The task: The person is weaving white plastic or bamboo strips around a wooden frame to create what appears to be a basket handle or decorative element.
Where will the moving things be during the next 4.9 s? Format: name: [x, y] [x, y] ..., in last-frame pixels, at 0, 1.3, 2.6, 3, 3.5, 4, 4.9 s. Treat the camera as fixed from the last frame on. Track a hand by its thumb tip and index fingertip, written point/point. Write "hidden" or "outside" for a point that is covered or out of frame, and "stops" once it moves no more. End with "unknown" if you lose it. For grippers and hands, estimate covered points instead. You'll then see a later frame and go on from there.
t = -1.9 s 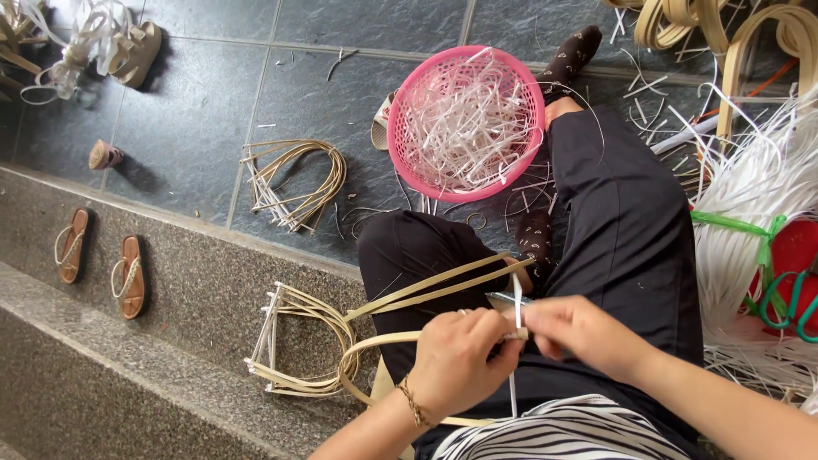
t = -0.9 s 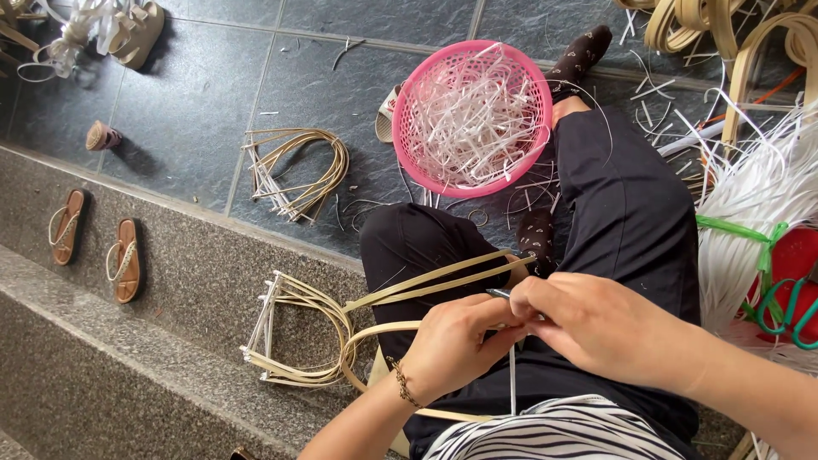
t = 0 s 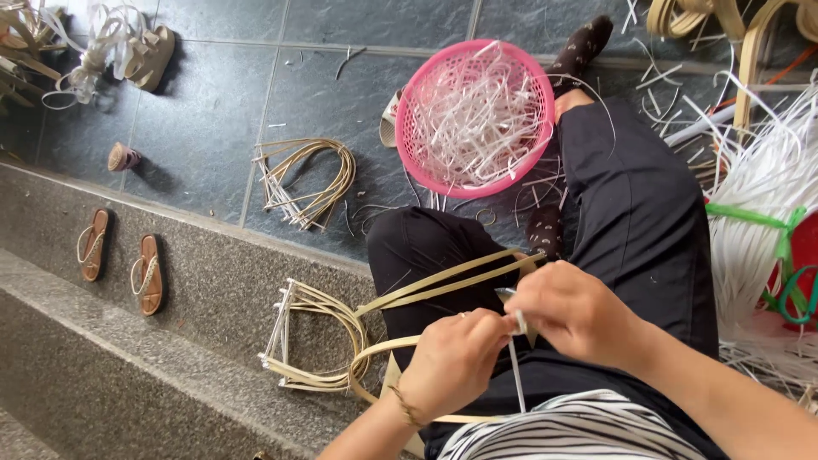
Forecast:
bamboo hoop with white-wrapped crossbar: [422, 373] [430, 313] [270, 378] hidden hidden hidden hidden
long flexible bamboo strip: [460, 282] [460, 282] [425, 314] [325, 300] [389, 410] hidden hidden
left hand: [506, 344]/[504, 326] [324, 242]/[340, 233] [450, 304]/[439, 291] [337, 304]/[331, 293] [288, 303]/[280, 277] [486, 276]/[487, 237] [460, 277]/[450, 241]
right hand: [524, 314]/[513, 307] [552, 284]/[504, 279] [567, 275]/[551, 259] [586, 282]/[573, 265] [464, 412]/[429, 397] [762, 308]/[757, 294] [783, 427]/[797, 431]

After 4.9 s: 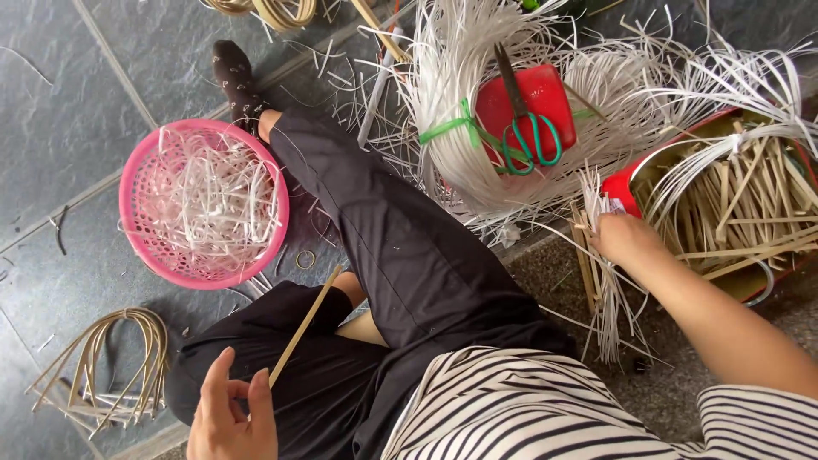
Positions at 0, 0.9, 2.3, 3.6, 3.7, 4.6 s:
short bamboo stick: hidden [450, 260] [344, 377] [362, 404] [365, 403] [373, 391]
left hand: [266, 372]/[228, 352] outside/[160, 445] outside/[127, 457] [315, 392]/[310, 379] [319, 386]/[312, 375] [324, 359]/[312, 361]
right hand: [587, 243]/[597, 237] [463, 207]/[439, 219] [325, 341]/[318, 365] [340, 388]/[343, 386] [337, 389]/[340, 386] [487, 164]/[497, 161]

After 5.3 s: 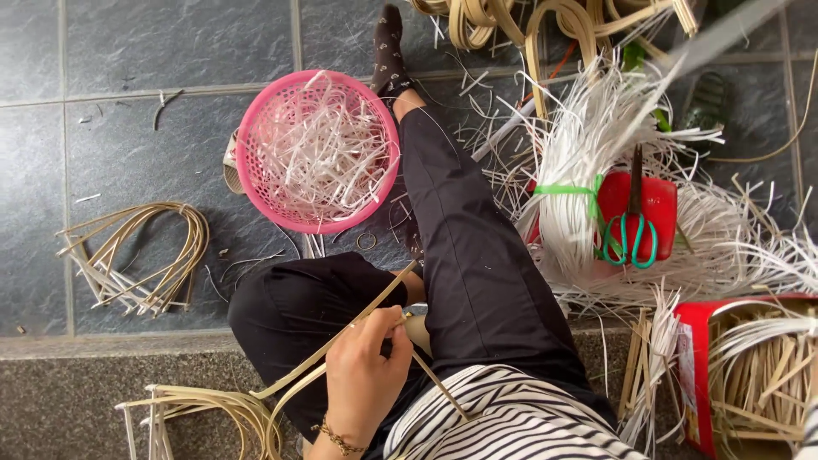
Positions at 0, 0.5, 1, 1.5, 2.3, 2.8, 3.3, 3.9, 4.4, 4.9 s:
long flexible bamboo strip: [272, 419] [266, 456] outside [260, 457] [261, 454] [256, 459] outside outside outside outside
short bamboo stick: [432, 376] [434, 391] [439, 390] [428, 385] [431, 382] [427, 388] [436, 396] [432, 391] [439, 392] [427, 387]
long white plastic strip: [671, 77] [435, 269] [487, 265] [462, 211] [446, 200] [491, 236] [478, 204] [490, 230] [518, 289] [466, 230]
left hand: [401, 324]/[398, 316] [406, 340]/[402, 333] [403, 333]/[404, 325] [411, 336]/[407, 320] [423, 337]/[416, 324] [409, 336]/[410, 326] [434, 347]/[424, 340] [419, 340]/[412, 332] [437, 344]/[423, 347] [403, 337]/[413, 321]
right hand: [649, 34]/[640, 50] [522, 207]/[494, 198] [686, 169]/[674, 171] [447, 322]/[442, 309] [416, 291]/[413, 285] [438, 348]/[437, 361] [420, 314]/[439, 324] [455, 353]/[429, 326] [398, 321]/[428, 313] [420, 341]/[443, 339]

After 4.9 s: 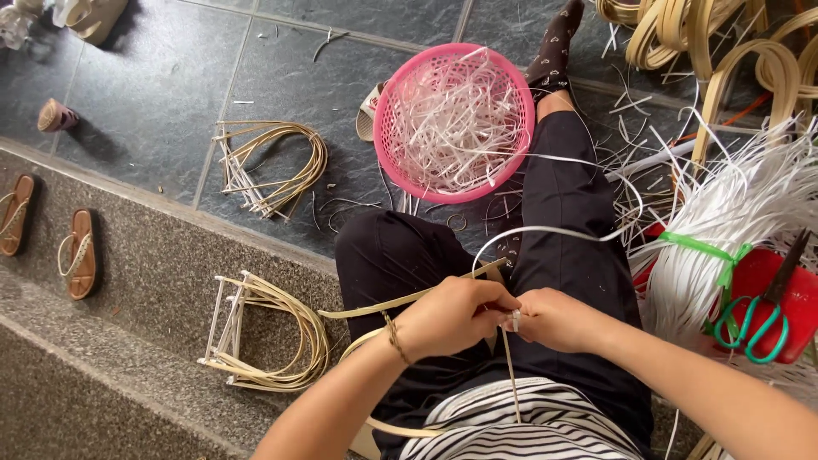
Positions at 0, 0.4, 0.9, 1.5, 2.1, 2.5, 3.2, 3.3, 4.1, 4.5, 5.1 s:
long flexible bamboo strip: [343, 362] [346, 353] [343, 374] [345, 379] [340, 376] [348, 366] [344, 381] [342, 384] [354, 395] [347, 364] [345, 368]
short bamboo stick: [510, 368] [509, 363] [519, 372] [528, 384] [515, 374] [512, 365] [521, 377] [518, 379] [514, 368] stops
long white plastic strip: [601, 238] [621, 228] [626, 219] [620, 195] [625, 213] [613, 220] [614, 225] [618, 227] [589, 215] [638, 296] [613, 230]
left hand: [503, 313]/[516, 303] [502, 309]/[510, 298] [517, 336]/[517, 324] [519, 352]/[527, 338] [508, 334]/[516, 318] [504, 317]/[505, 314] [512, 348]/[509, 338] [508, 346]/[506, 330] [498, 316]/[499, 311] [498, 317]/[492, 311] [505, 317]/[486, 306]
right hand: [503, 326]/[525, 335] [519, 342]/[500, 335] [516, 294]/[527, 306] [507, 272]/[516, 272] [492, 319]/[478, 299] [521, 327]/[499, 307] [517, 302]/[526, 303] [507, 294]/[524, 299] [498, 342]/[496, 331] [741, 303]/[720, 323] [529, 297]/[530, 312]

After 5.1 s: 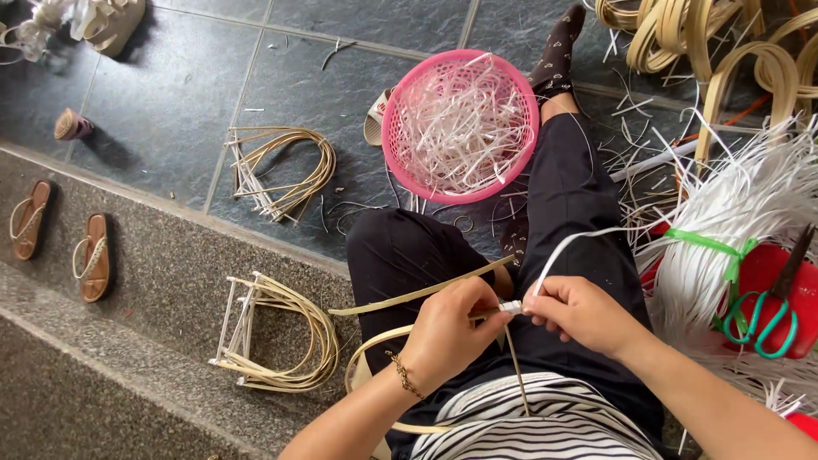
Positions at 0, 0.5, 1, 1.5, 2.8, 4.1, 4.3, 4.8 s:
long flexible bamboo strip: [350, 368] [360, 362] [355, 362] [364, 381] [350, 362] [433, 267] [431, 264] [433, 255]
short bamboo stick: [516, 365] [517, 371] [519, 365] [541, 358] [619, 204] hidden hidden hidden
long white plastic strip: [607, 231] [605, 247] [577, 350] [640, 304] [573, 311] [570, 277] [569, 275] [577, 267]
red tin of bamboo sticks: [803, 432] [803, 432] [803, 432] [803, 432] [803, 432] [803, 432] [803, 432] outside
left hand: [505, 317]/[486, 307] [493, 310]/[498, 300] [493, 314]/[500, 305] [466, 302]/[474, 254] [473, 283]/[470, 290] [432, 259]/[430, 266] [427, 259]/[423, 266] [428, 252]/[425, 259]
right hand: [529, 299]/[531, 315] [512, 374]/[505, 358] [531, 280]/[536, 303] [548, 279]/[540, 306] [624, 207]/[630, 192] outside outside outside

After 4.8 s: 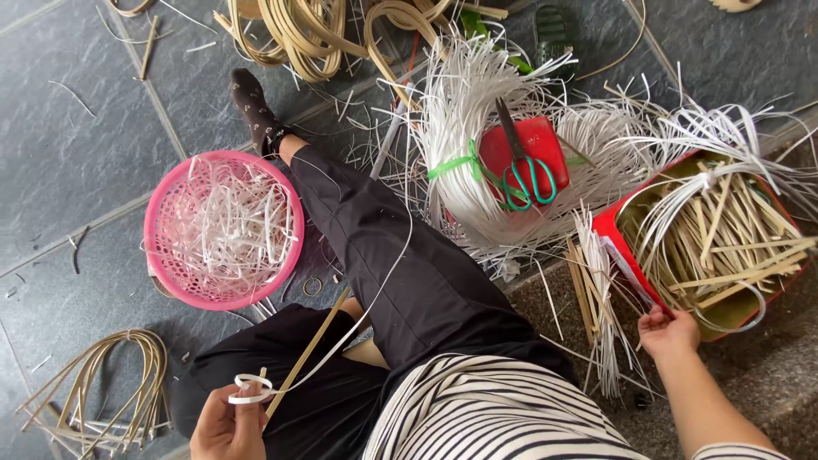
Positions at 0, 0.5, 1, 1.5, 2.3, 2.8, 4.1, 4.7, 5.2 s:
long flexible bamboo strip: [261, 381] [261, 380] [260, 377] [270, 384] outside outside outside outside outside
long white plastic strip: [387, 277] [391, 274] [387, 279] [387, 289] [343, 336] [371, 309] [348, 255] [345, 277] [401, 143]
red tin of bamboo sticks: [700, 243] [648, 186] [625, 201] stops
short flat bamboo stick: hidden hidden hidden [589, 304] [479, 346] [351, 394] [343, 319] [336, 329] hidden
left hand: [251, 385]/[256, 390] [251, 386]/[259, 394] [249, 384]/[256, 387] [259, 390]/[267, 390] [265, 416]/[269, 403] [292, 399]/[292, 381] [300, 402]/[307, 400] [313, 421]/[314, 404] [309, 427]/[292, 415]
right hand: [671, 307]/[660, 300] [628, 259]/[617, 254] [600, 276]/[598, 299] [599, 335]/[597, 317] unknown

